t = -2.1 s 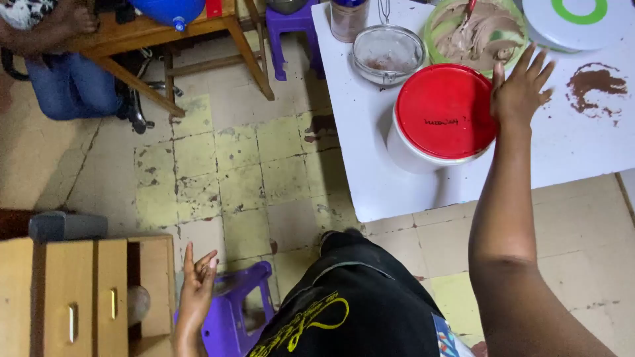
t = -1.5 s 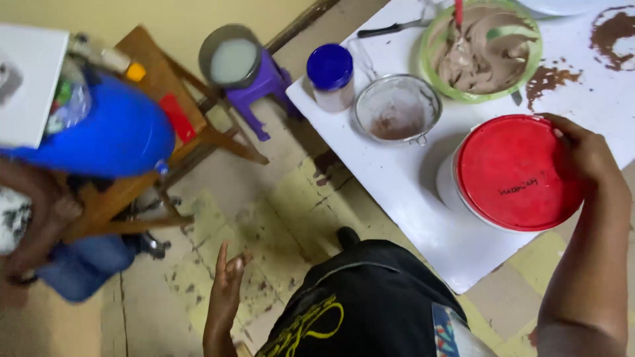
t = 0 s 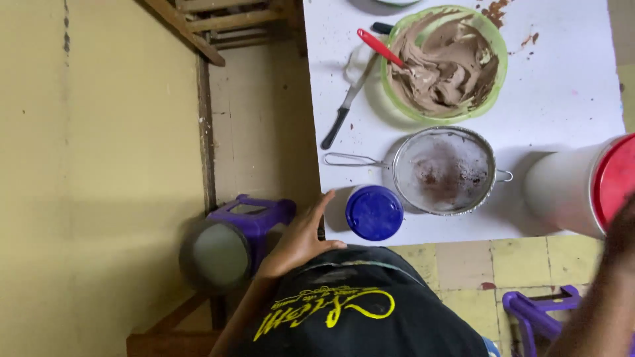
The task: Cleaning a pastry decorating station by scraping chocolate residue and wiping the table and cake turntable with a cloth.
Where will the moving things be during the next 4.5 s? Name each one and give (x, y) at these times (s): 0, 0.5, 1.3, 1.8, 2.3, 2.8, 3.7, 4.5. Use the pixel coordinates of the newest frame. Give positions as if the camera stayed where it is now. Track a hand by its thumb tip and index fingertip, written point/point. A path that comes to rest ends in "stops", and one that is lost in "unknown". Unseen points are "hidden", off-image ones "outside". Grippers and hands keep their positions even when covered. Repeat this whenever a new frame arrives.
jar with blue lid: (371, 211) (364, 209) (377, 228) (379, 234) stops
left hand: (344, 245)/(331, 189) (347, 224)/(367, 178) (343, 213)/(372, 192) (262, 50)/(273, 52) outside outside outside outside
right hand: (574, 172)/(606, 158) (338, 221)/(330, 197) (344, 224)/(361, 197) (315, 134)/(317, 113) (283, 15)/outside outside outside outside

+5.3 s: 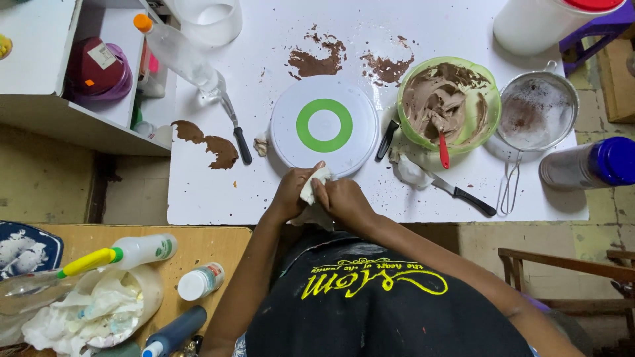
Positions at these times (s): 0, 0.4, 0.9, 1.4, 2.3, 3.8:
stained white cloth: (315, 188) (317, 155) (322, 180) (329, 181) (326, 194) (247, 204)
left hand: (317, 163)/(319, 191) (310, 160)/(322, 143) (338, 184)/(329, 155) (333, 213)/(338, 190) (336, 208)/(329, 193) (263, 160)/(268, 128)
right hand: (312, 182)/(327, 205) (300, 195)/(301, 170) (320, 161)/(325, 160) (315, 166)/(327, 170) (310, 176)/(321, 190) (387, 213)/(382, 208)

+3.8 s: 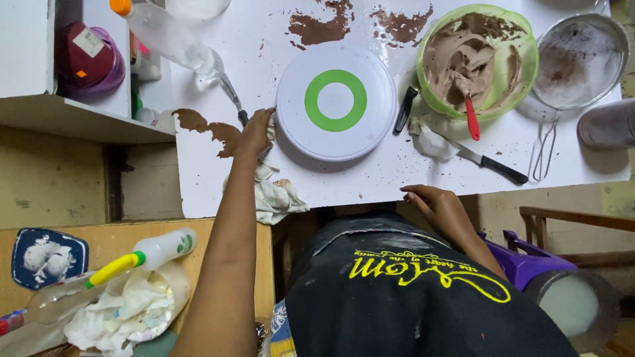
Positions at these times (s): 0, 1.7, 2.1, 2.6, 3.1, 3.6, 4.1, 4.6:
crumpled white tissue: (434, 141) (434, 141) (434, 141) (434, 141) (411, 163) (417, 127) (368, 121) (190, 122)
long straight icing spatula with black handle: (480, 160) (473, 153) (465, 159) (445, 168) (455, 174) (389, 99) (334, 117) (367, 162)
left hand: (270, 144)/(271, 108) (138, 291)/(117, 289) (118, 306)/(106, 304) (400, 182)/(391, 166) (404, 165)/(401, 159) (411, 144)/(408, 130) (368, 135)/(361, 125) (218, 134)/(201, 126)
right hand: (410, 195)/(403, 189) (483, 164)/(482, 151) (481, 180)/(485, 164) (468, 206)/(469, 188) (480, 224)/(481, 202) (416, 166)/(422, 148) (384, 168)/(383, 152) (409, 205)/(408, 187)

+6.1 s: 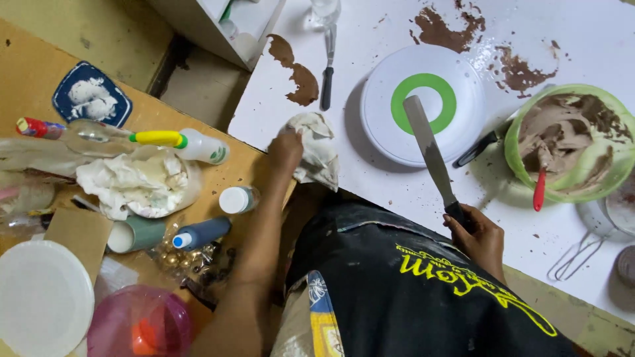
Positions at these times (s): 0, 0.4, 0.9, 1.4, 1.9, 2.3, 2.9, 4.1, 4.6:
stained white cloth: (314, 149) (286, 107) (357, 143) (366, 139) (350, 119) (385, 153) (383, 138) (411, 118) (411, 118)
long straight icing spatula with black handle: (435, 162) (433, 144) (433, 105) (425, 102) (425, 107) (395, 94) (411, 126) (434, 155) (409, 156)
green bowl of chocolate frosting: (570, 142) (570, 142) (570, 142) (570, 142) (570, 142) (570, 142) (570, 142) (565, 139) outside
left hand: (299, 137)/(292, 141) (256, 103)/(279, 97) (336, 128)/(362, 117) (354, 129)/(354, 150) (349, 123)/(355, 118) (399, 177)/(406, 164) (402, 137)/(393, 120) (455, 174)/(460, 180) (434, 170)/(441, 172)
right hand: (442, 222)/(451, 210) (444, 210)/(451, 197) (433, 187)/(438, 174) (434, 188)/(437, 173) (438, 188)/(441, 174) (427, 175)/(423, 160) (449, 203)/(445, 196) (561, 185)/(551, 186) outside

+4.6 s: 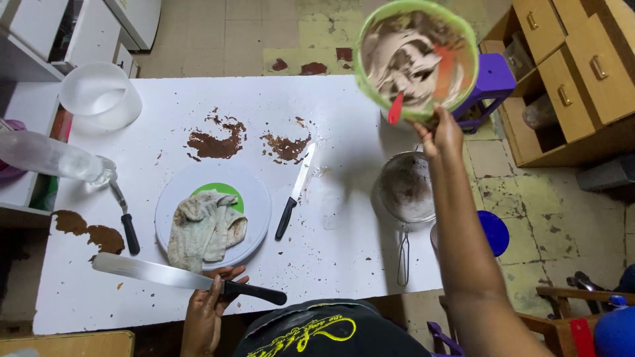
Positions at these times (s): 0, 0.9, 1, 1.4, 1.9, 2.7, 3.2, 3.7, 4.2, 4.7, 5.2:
stained white cloth: (205, 228) (205, 228) (205, 228) (205, 228) (229, 229) (311, 149) stops
long straight icing spatula with black handle: (187, 279) (150, 266) (141, 252) (158, 237) (217, 196) (214, 198) (319, 188) (263, 176) (266, 150) (211, 200) (224, 139)
green bowl of chocolate frosting: (417, 60) (428, 86) stops
pointed knife with black handle: (296, 190) (297, 188) (296, 192) (246, 206) (212, 229) (353, 227) stops
white cake turntable with green ring: (213, 211) (213, 211) (213, 211) (213, 211) (213, 211) (213, 211) (213, 211) (200, 229) (156, 271) (114, 264) (43, 266)
left hand: (218, 277)/(232, 271) (186, 272)/(194, 265) (178, 266)/(180, 260) (186, 244)/(175, 244) (227, 231)/(222, 228) (218, 224)/(236, 230) (170, 246)/(158, 255) (155, 263)/(164, 261) (103, 323)/(113, 314) (62, 328)/(73, 313) outside/(14, 326)
right hand: (435, 109)/(426, 113) (284, 223)/(302, 217) (290, 224)/(309, 220) (263, 245)/(265, 244) (236, 262)/(241, 267) (307, 257)/(308, 252) (323, 213)/(325, 212) (276, 202)/(279, 205) (276, 171)/(273, 185) (238, 192)/(250, 203) (248, 158)/(253, 159)

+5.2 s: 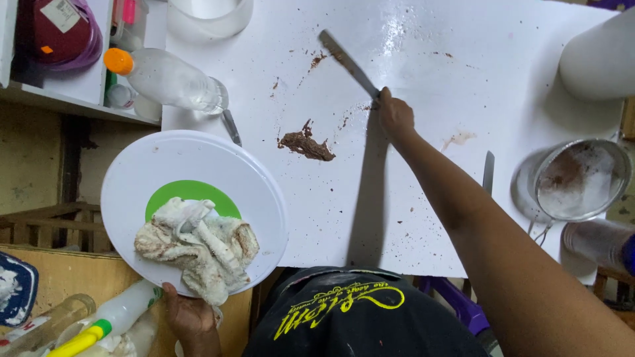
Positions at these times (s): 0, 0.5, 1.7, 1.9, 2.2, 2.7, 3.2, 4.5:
long straight icing spatula with black handle: (357, 72) (387, 171) (410, 191) (409, 181) (390, 196) (383, 188) (389, 193) (387, 196)
white cake turntable with green ring: (193, 213) (272, 201) (465, 95) (465, 105) stops
left hand: (167, 286)/(166, 259) (223, 251)/(230, 225) (412, 127)/(410, 126) (384, 165)/(387, 163) (370, 234)/(368, 233) (358, 254)/(356, 243) (180, 352)/(194, 334) outside
right hand: (384, 104)/(388, 106) (418, 193)/(416, 205) (418, 217)/(413, 217) (417, 212)/(409, 213) (393, 216)/(386, 223) (380, 213)/(381, 209) (389, 225)/(394, 216) (401, 239)/(403, 227)

